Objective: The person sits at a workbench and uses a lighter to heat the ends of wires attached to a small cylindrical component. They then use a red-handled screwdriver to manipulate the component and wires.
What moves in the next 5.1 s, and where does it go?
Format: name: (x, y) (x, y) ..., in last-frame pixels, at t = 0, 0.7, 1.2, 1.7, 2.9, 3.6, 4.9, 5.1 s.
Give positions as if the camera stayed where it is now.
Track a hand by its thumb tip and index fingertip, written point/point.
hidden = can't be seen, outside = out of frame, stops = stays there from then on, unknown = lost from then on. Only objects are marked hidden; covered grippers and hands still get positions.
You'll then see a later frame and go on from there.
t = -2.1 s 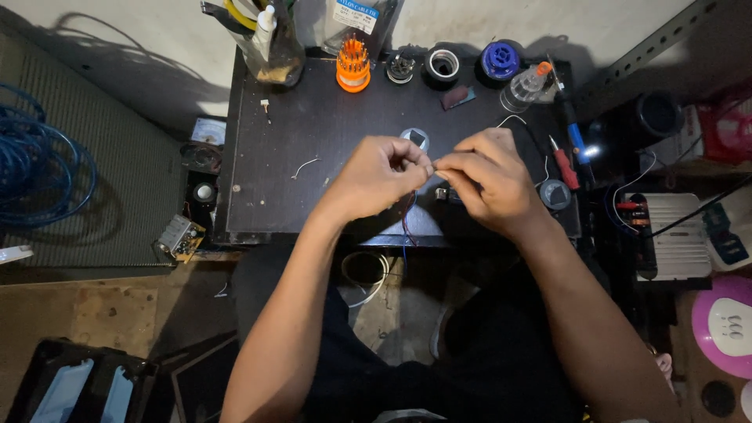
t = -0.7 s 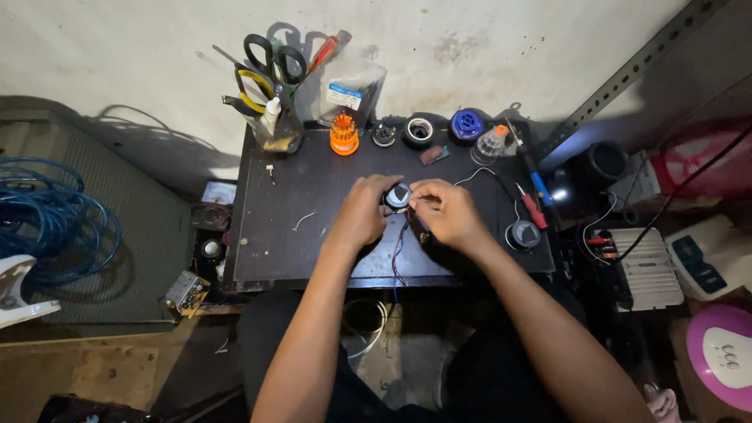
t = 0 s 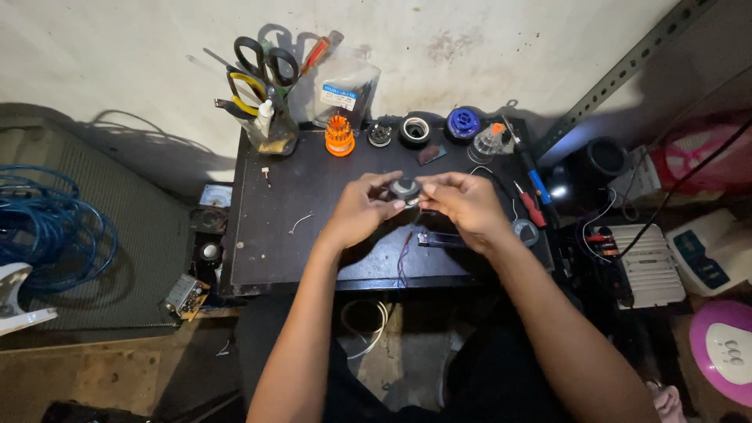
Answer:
small round speaker with attached wires: (404, 190) (417, 192) (409, 196) (409, 196) (418, 197) (403, 195) (363, 195) (363, 195)
short thin wire piece: hidden (442, 199) (431, 204) (428, 206) (431, 214) (439, 201) (429, 210) (424, 214)
left hand: (404, 206)/(400, 176) (415, 206)/(414, 170) (425, 227)/(402, 170) (427, 228)/(403, 171) (423, 219)/(416, 169) (422, 221)/(404, 174) (427, 211)/(426, 212) (420, 203)/(421, 211)
right hand: (425, 188)/(422, 183) (450, 193)/(447, 191) (438, 200)/(435, 200) (434, 202)/(434, 203) (440, 215)/(436, 218) (447, 204)/(444, 203) (430, 207)/(430, 207) (426, 208)/(428, 213)

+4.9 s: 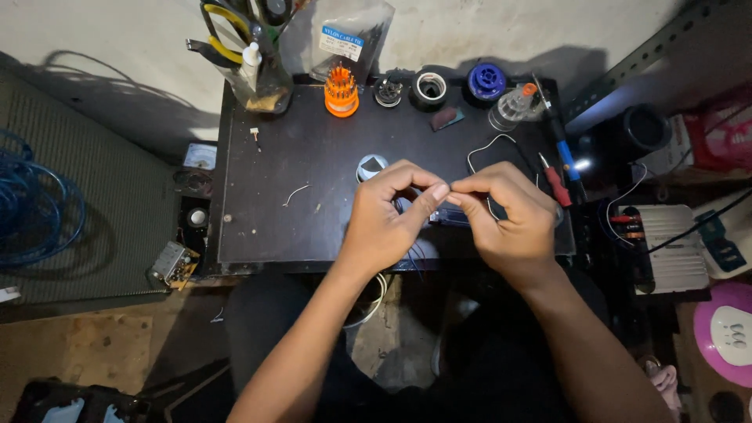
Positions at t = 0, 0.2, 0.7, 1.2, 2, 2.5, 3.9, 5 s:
short thin wire piece: (450, 189) (444, 193) (445, 195) (446, 198) (449, 192) (448, 190) (464, 187) (436, 216)
left hand: (447, 191)/(447, 191) (439, 180)/(440, 189) (393, 157)/(404, 144) (442, 190)/(445, 188) (445, 190)/(444, 183) (422, 184)/(431, 174) (458, 194)/(454, 174) (430, 210)/(435, 206)
right hand: (452, 186)/(453, 186) (447, 187)/(449, 193) (451, 189)/(454, 195) (447, 192)/(452, 196) (452, 188)/(455, 190) (459, 184)/(458, 189) (475, 183)/(471, 185) (439, 208)/(437, 185)

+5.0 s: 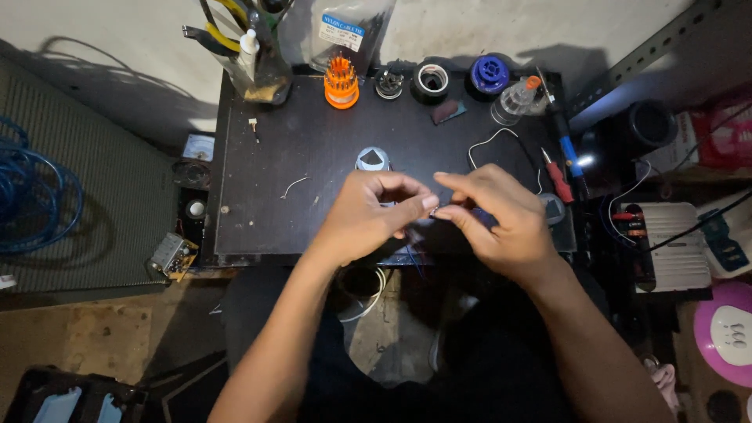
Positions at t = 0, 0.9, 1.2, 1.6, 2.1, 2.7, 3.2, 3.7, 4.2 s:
small round speaker with attached wires: (372, 162) (372, 162) (372, 162) (372, 162) (372, 162) (374, 165) (402, 160) (416, 170) (405, 188)
short thin wire piece: (435, 210) (431, 207) (429, 208) (427, 210) hidden hidden hidden hidden (412, 262)
left hand: (430, 204)/(435, 201) (424, 212)/(429, 206) (423, 213)/(428, 210) (418, 212)/(423, 213) (395, 184)/(406, 170) (379, 186)/(375, 148) (397, 158)/(413, 136) (382, 153)/(426, 146) (419, 225)/(435, 181)
right hand: (439, 202)/(437, 179) (436, 201)/(429, 200) (436, 203)/(429, 203) (434, 208)/(430, 207) (440, 197)/(437, 197) (438, 195)/(434, 194) (428, 210)/(426, 210) (423, 232)/(422, 229) (426, 264)/(417, 257)

